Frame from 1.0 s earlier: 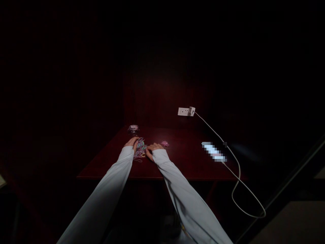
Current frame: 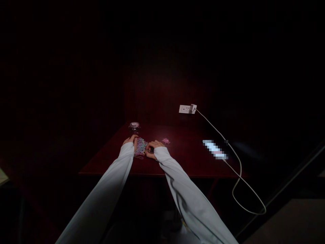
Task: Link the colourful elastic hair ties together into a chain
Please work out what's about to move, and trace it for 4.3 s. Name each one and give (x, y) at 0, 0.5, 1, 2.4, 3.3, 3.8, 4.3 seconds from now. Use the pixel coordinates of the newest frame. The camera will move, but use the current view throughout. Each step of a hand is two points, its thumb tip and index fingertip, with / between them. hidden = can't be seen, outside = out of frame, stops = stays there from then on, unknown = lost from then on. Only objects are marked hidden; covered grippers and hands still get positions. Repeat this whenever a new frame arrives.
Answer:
left hand: (135, 138)/(138, 138) (134, 136)/(137, 138) (130, 135)/(134, 137) (142, 140)/(141, 143) (142, 141)/(142, 143) (143, 141)/(143, 143) (142, 143)/(143, 145)
right hand: (147, 152)/(146, 150) (147, 153)/(147, 152) (142, 154)/(139, 149) (144, 149)/(142, 142) (146, 147)/(143, 142) (146, 149)/(143, 143) (150, 151)/(146, 145)

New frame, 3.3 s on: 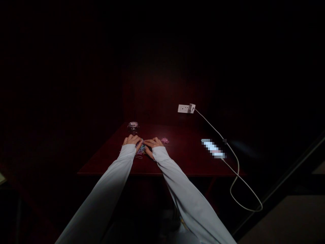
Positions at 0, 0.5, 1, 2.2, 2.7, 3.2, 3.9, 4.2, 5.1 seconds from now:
right hand: (144, 148)/(142, 143) (145, 149)/(142, 143) (148, 152)/(144, 146) (155, 160)/(162, 150) (158, 161)/(160, 153) (159, 161)/(160, 159) stops

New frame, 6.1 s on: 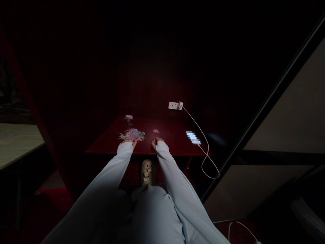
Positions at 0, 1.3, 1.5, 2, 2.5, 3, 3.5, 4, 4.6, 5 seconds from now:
right hand: (153, 141)/(153, 142) (145, 137)/(144, 143) stops

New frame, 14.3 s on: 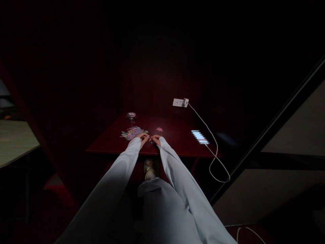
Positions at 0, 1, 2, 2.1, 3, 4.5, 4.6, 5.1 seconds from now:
right hand: (148, 135)/(150, 140) (148, 135)/(150, 141) (148, 138)/(149, 145) (148, 136)/(148, 144) (163, 129)/(164, 128) (142, 138)/(139, 132) (142, 138)/(138, 132) (138, 141)/(134, 137)

